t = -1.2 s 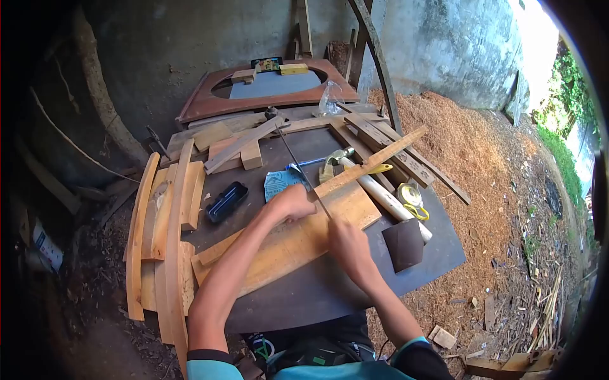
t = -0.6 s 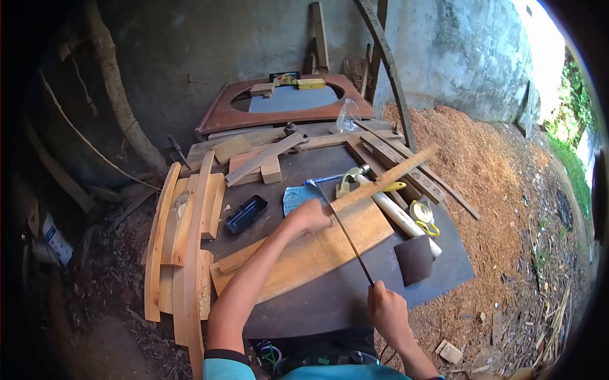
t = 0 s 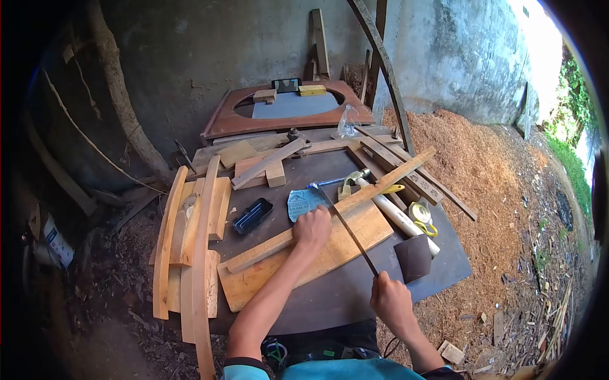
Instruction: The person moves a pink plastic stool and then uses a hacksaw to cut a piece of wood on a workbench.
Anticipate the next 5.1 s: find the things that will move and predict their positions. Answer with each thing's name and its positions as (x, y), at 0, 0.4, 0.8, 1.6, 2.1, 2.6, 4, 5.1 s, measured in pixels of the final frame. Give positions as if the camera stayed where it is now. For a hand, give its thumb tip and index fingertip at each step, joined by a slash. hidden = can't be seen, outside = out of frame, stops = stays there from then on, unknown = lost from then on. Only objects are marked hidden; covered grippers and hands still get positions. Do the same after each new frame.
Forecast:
hacksaw: (347, 228) (346, 228) (321, 188) (351, 230) (348, 231) (339, 218) (346, 221) (313, 177)
long narrow wooden strip: (337, 208) (336, 209) (340, 208) (335, 201) (329, 205) (333, 203) (330, 198) (335, 207)
right hand: (375, 282)/(380, 284) (369, 272)/(372, 271) (349, 240)/(351, 240) (386, 283)/(390, 286) (379, 289)/(382, 287) (368, 269)/(370, 266) (378, 266)/(383, 268) (339, 221)/(345, 223)

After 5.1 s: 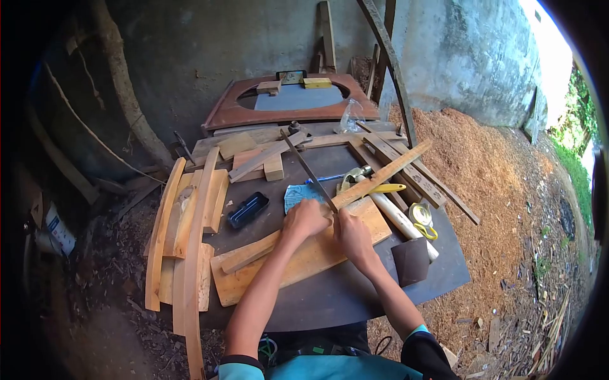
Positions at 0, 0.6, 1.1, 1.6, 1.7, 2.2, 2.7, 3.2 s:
hacksaw: (310, 173) (344, 226) (396, 273) (350, 222) (348, 221) (330, 206) (346, 226) (365, 244)
right hand: (335, 220)/(342, 222) (375, 275)/(378, 274) (423, 328)/(428, 333) (375, 277)/(379, 272) (372, 274)/(377, 270) (359, 253)/(365, 255) (375, 276)/(379, 276) (391, 302)/(396, 305)

